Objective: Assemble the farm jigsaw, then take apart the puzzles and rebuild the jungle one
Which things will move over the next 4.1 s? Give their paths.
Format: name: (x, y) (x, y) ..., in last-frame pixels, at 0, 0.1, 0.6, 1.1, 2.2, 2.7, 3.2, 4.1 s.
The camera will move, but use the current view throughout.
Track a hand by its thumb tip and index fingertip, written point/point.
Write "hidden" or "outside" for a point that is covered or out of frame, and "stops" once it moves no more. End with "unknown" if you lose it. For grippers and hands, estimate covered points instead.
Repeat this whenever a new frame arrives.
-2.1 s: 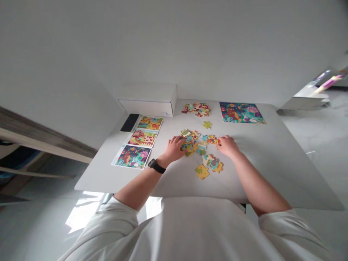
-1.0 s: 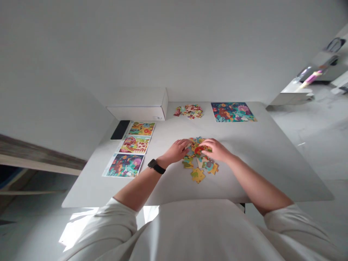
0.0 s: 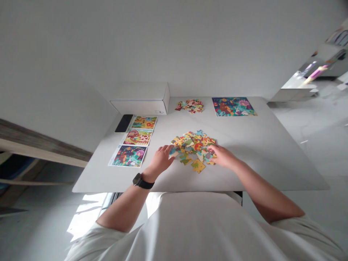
pile of yellow jigsaw pieces: (194, 149) (194, 149) (194, 150) (193, 146) (193, 143) (196, 143) stops
left hand: (173, 157)/(175, 147) (176, 158)/(177, 146) (173, 160)/(175, 149) (178, 142)/(179, 134) (172, 140)/(175, 137) (187, 159)/(189, 152) (184, 150)/(187, 148) (184, 146)/(187, 137)
right hand: (210, 160)/(206, 151) (207, 160)/(204, 151) (204, 161)/(204, 153) (205, 143)/(207, 138) (195, 155)/(192, 150) (190, 166)/(188, 164) (196, 166)/(193, 164) (195, 170)/(188, 160)

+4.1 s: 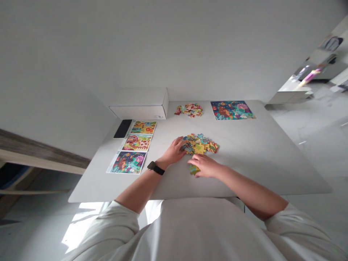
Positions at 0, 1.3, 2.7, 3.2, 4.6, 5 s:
pile of yellow jigsaw pieces: (198, 146) (187, 137) (177, 124) (174, 126) stops
dark blue jungle jigsaw puzzle: (232, 110) (232, 110) (232, 110) (232, 110) (191, 159) (191, 159)
left hand: (184, 151)/(187, 141) (187, 146)/(188, 130) (173, 134)/(175, 121) (195, 137)/(198, 130) (171, 164)/(172, 161) (174, 147)/(173, 139)
right hand: (195, 175)/(188, 165) (190, 144)/(188, 132) (191, 120)/(189, 116) (211, 115)/(212, 110) (205, 159)/(202, 155) (205, 144)/(203, 139)

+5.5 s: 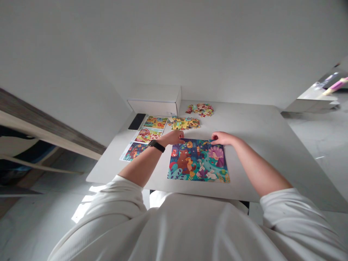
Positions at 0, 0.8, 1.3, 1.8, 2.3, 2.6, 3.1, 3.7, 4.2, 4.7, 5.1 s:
left hand: (183, 143)/(182, 140) (182, 141)/(185, 138) (192, 151)/(195, 148) (200, 144)/(199, 142) (194, 151)/(193, 148) (194, 145)/(193, 139) (195, 143)/(196, 141) (197, 139)/(196, 139) (194, 151)/(193, 148) (179, 148)/(180, 140) (178, 151)/(179, 148)
right hand: (211, 144)/(211, 141) (216, 146)/(213, 146) (217, 144)/(215, 143) (204, 146)/(202, 142) (208, 148)/(205, 143) (204, 146)/(202, 141) (204, 142)/(203, 140) (207, 138)/(204, 136) (204, 146)/(202, 143) (197, 146)/(195, 143) (189, 152)/(188, 146)

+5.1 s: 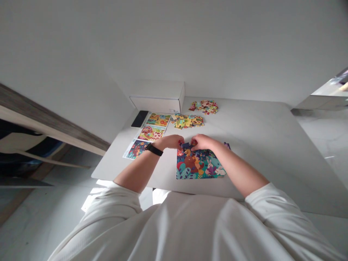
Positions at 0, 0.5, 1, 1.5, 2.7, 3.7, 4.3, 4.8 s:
left hand: (181, 150)/(182, 146) (184, 151)/(185, 144) (185, 142)/(185, 139) (185, 140)/(186, 134) (187, 149)/(189, 143) (193, 141)/(190, 138) (194, 144)/(191, 142) (181, 150)/(180, 144)
right hand: (192, 151)/(191, 145) (193, 151)/(192, 148) (196, 142)/(194, 140) (194, 140)/(193, 139) (196, 136)/(194, 133) (197, 141)/(194, 135) (202, 145)/(198, 139) (197, 149)/(193, 144)

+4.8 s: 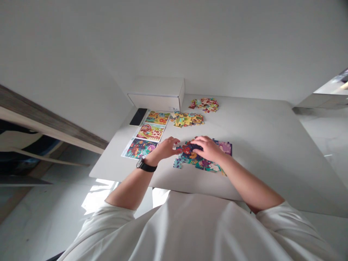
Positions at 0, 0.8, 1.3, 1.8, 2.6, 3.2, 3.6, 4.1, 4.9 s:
left hand: (180, 149)/(179, 142) (175, 151)/(177, 146) (184, 159)/(187, 154) (184, 156)/(189, 150) (197, 162)/(201, 151) (200, 160)/(201, 149) (212, 172)/(216, 163) (214, 169)/(215, 156) (212, 169)/(214, 161)
right hand: (196, 147)/(192, 143) (193, 160)/(188, 152) (202, 153)/(198, 149) (202, 155)/(196, 151) (222, 150)/(222, 143) (224, 148)/(224, 146) (231, 147)/(230, 143) (227, 155)/(226, 149) (228, 158)/(228, 149)

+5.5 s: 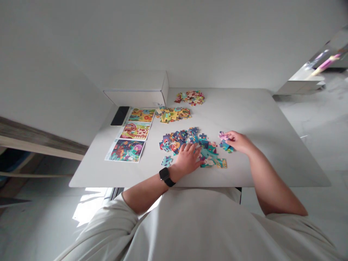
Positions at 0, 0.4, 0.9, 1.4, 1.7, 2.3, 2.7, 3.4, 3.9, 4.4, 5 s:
left hand: (203, 161)/(201, 150) (201, 160)/(201, 151) (199, 157)/(203, 148) (204, 160)/(205, 150) (206, 167)/(205, 157) (203, 160)/(203, 146) (202, 158)/(206, 142) (202, 152)/(208, 141) (197, 143)/(205, 136) (211, 162)/(215, 153) (204, 161)/(208, 154)
right hand: (225, 141)/(223, 137) (212, 145)/(209, 141) (210, 148)/(210, 147) (208, 139)/(206, 134) (203, 140)/(201, 136) (212, 143)/(211, 141) (215, 163)/(213, 152) (218, 150)/(215, 146) (214, 149)/(212, 144) (220, 162)/(218, 156) (216, 147)/(216, 145)

